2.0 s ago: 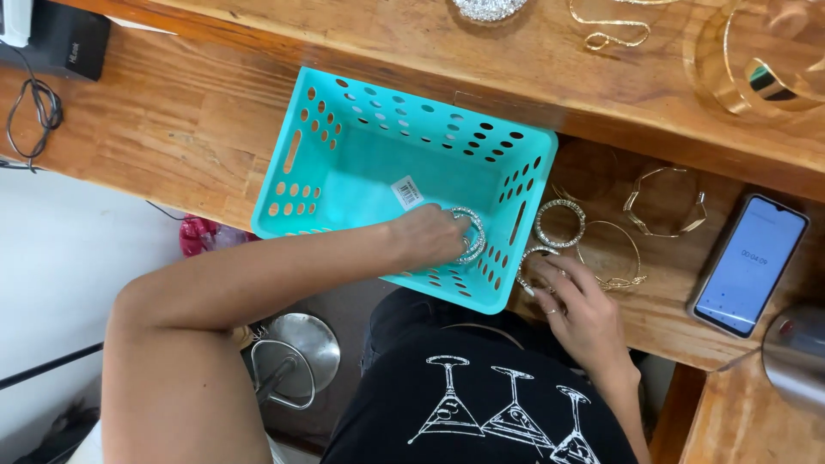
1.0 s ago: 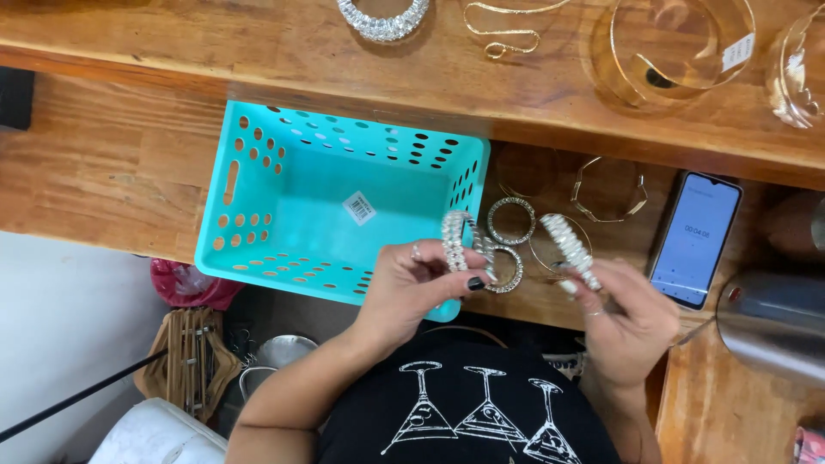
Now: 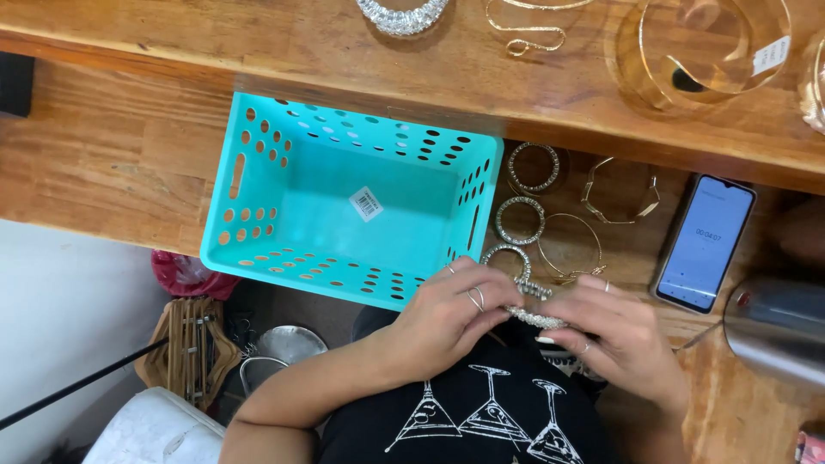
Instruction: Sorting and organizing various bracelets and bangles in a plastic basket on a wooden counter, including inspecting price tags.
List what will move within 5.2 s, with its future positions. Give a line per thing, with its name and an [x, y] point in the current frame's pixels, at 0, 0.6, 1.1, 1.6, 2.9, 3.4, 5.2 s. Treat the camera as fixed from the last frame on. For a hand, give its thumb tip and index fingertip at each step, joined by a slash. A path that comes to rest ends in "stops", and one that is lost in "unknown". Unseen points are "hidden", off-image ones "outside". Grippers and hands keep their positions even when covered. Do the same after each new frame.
rhinestone bracelet: [531, 307] [517, 217] stops
rhinestone bracelet: [402, 9] [402, 9] [398, 13] [394, 18] [318, 171] stops
rhinestone bracelet: [402, 17] [402, 17] [402, 17] [402, 17] [436, 41] [309, 169] hidden
gold serpentine wire arm cuff: [528, 23] [528, 23] [528, 23] [528, 23] [528, 23] [528, 23] [531, 51]
smooth gold cuff with tag: [703, 49] [703, 49] [703, 49] [703, 49] [703, 49] [703, 49] [419, 206]
left hand: [510, 311]/[521, 302] [432, 230]/[429, 207] unknown
right hand: [548, 336]/[539, 315] [508, 249]/[519, 220] [526, 299]/[529, 279] [535, 301]/[536, 285] [530, 306]/[531, 297] [525, 295]/[526, 289] [445, 253]/[433, 227]

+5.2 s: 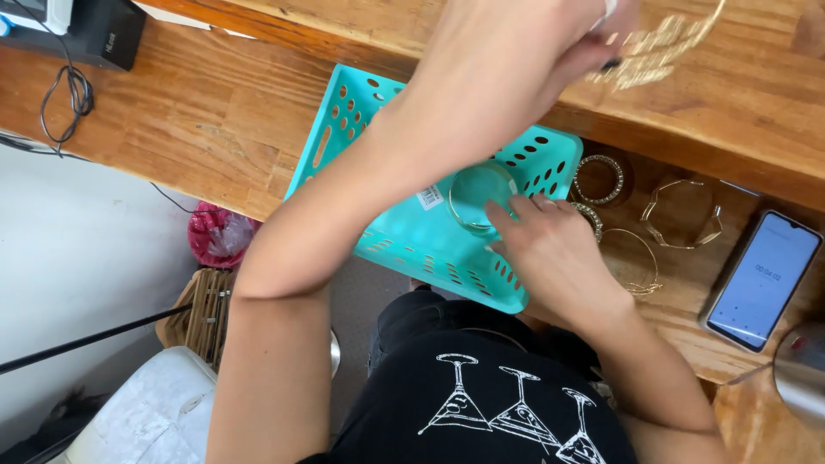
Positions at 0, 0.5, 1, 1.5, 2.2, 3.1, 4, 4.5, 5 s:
gold serpentine wire arm cuff: [657, 45] [488, 189] stops
hammered gold cuff: hidden hidden outside [514, 234] [433, 182] [452, 171] stops
thin gold wire arm cuff: [628, 263] [628, 263] [628, 263] [628, 263] [642, 257] [417, 215] [427, 185] stops
gold zigzag bangle: [682, 214] [682, 214] [682, 214] [682, 214] [682, 214] [682, 214] [564, 260] [510, 227] [510, 227]
left hand: [580, 83]/[570, 81] [447, 198]/[453, 207] [530, 248]/[563, 233] [483, 278]/[472, 279] [396, 200]/[381, 210] [397, 193]/[424, 188] [480, 223]/[493, 210] [474, 236]/[492, 224] [517, 317]/[524, 251]
right hand: [503, 245]/[497, 217] [712, 259]/[709, 255] outside [544, 291]/[548, 257] [636, 299]/[642, 295] [431, 236]/[428, 226] [593, 299]/[590, 288] [564, 226]/[563, 194] [801, 99]/[796, 60]

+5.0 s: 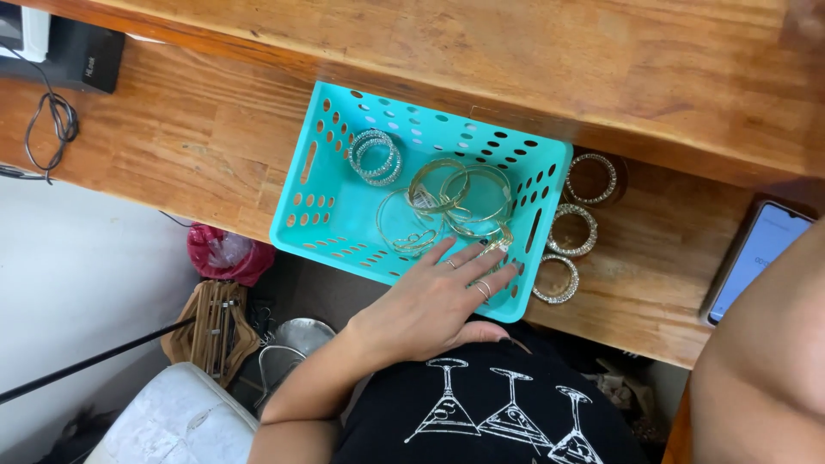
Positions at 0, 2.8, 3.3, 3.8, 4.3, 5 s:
rhinestone bracelet: [572, 229] [572, 229] [572, 229] [572, 229] [563, 231] [600, 240]
rhinestone bracelet: [570, 232] [570, 232] [570, 232] [570, 232] [560, 234] [605, 242]
chunky polished silver bangle: hidden [698, 211] [470, 260] [459, 257] [461, 259] [435, 238]
left hand: [509, 338]/[512, 268] [331, 233]/[345, 241] [403, 249]/[417, 244] [431, 264]/[436, 245] [468, 305]/[459, 254] [434, 268]/[422, 263]
right hand: [783, 108]/[776, 66] [647, 300]/[656, 283] [476, 266]/[480, 254] [477, 274]/[464, 256] [595, 258]/[570, 235] [611, 272]/[608, 259]

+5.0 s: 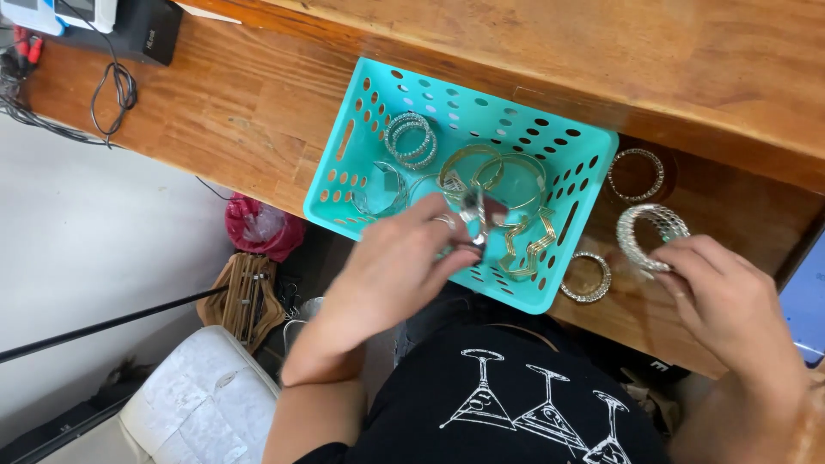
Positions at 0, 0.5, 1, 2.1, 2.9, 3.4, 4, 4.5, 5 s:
rhinestone bracelet: [635, 174] [635, 174] [635, 174] [635, 174] [635, 174] [634, 169] [629, 239] [661, 262] [637, 297]
rhinestone bracelet: [652, 238] [588, 269] [439, 139] [408, 129] stops
rhinestone bracelet: [657, 241] [596, 269] [440, 141] [411, 135] stops
rhinestone bracelet: [585, 277] [585, 277] [585, 277] [581, 271] [569, 283] [405, 119] stops
chunky polished silver bangle: [474, 222] [422, 131] [411, 232] [500, 240] [489, 236] stops
wide polished gold band: hidden hidden hidden [641, 173] [641, 173] [646, 193] [652, 221] [639, 240] [652, 288]
left hand: [472, 252]/[459, 245] [381, 131]/[395, 133] [411, 264]/[395, 282] [465, 241]/[465, 248] [533, 301]/[545, 291] [387, 136]/[391, 139] [609, 252]/[625, 169] [610, 239]/[608, 228] [606, 321]/[629, 276]
right hand: [661, 274]/[659, 260] [634, 304]/[619, 290] [493, 155]/[468, 160] [567, 297]/[578, 282] [620, 259]/[608, 233] [615, 210]/[628, 188] [661, 263]/[660, 252] [695, 262]/[688, 256] [699, 306]/[660, 263]

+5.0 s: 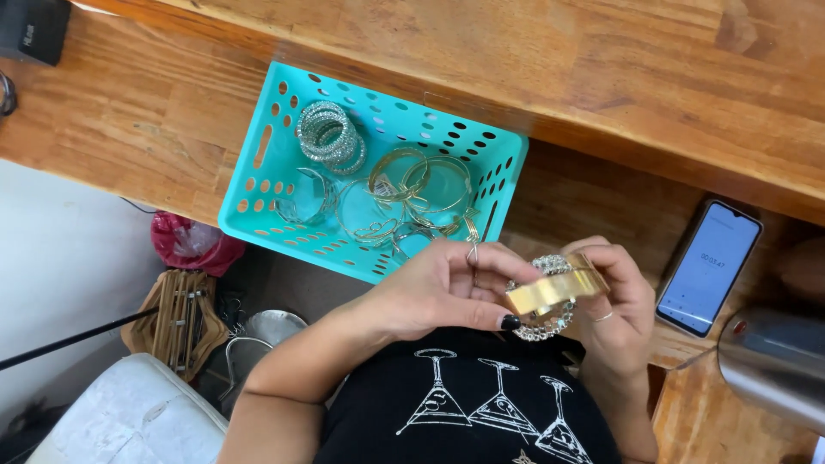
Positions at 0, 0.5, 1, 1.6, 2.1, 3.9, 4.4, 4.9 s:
rhinestone bracelet: [543, 299] [372, 143] [321, 127] [305, 122] stops
hammered gold cuff: [398, 174] [398, 174] [398, 174] [398, 174] [398, 174] [398, 174] [407, 171] [442, 174]
open silver cuff: [305, 197] hidden hidden [314, 189] [333, 195] outside stops
wide polished gold band: [557, 289] [584, 324] [534, 307] [436, 174] [433, 176] [667, 149] [704, 86] [744, 20]
left hand: [517, 325]/[538, 279] [383, 193]/[407, 184] [322, 157]/[336, 165] [331, 222]/[315, 200] [331, 235]/[336, 219] [453, 252]/[459, 154] [396, 203]/[397, 187] [405, 214]/[412, 204]
right hand: [600, 301]/[570, 262] [612, 288]/[605, 265] [591, 343]/[579, 291] [450, 201]/[464, 192] [467, 276]/[495, 236] [671, 238]/[666, 215] unknown

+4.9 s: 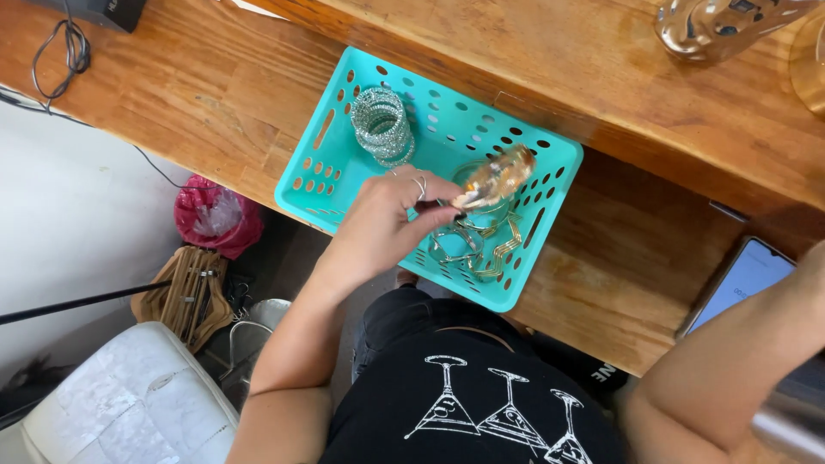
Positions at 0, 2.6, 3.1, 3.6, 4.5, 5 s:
gold serpentine wire arm cuff: hidden [770, 210] [685, 72] [674, 65] stops
thin gold wire arm cuff: [405, 214] [405, 214] [405, 214] [411, 206] [786, 230] [770, 137]
right hand: [722, 195]/[716, 176] outside/[814, 262] [742, 40]/[744, 32] [701, 249]/[686, 241] outside/[803, 294] unknown

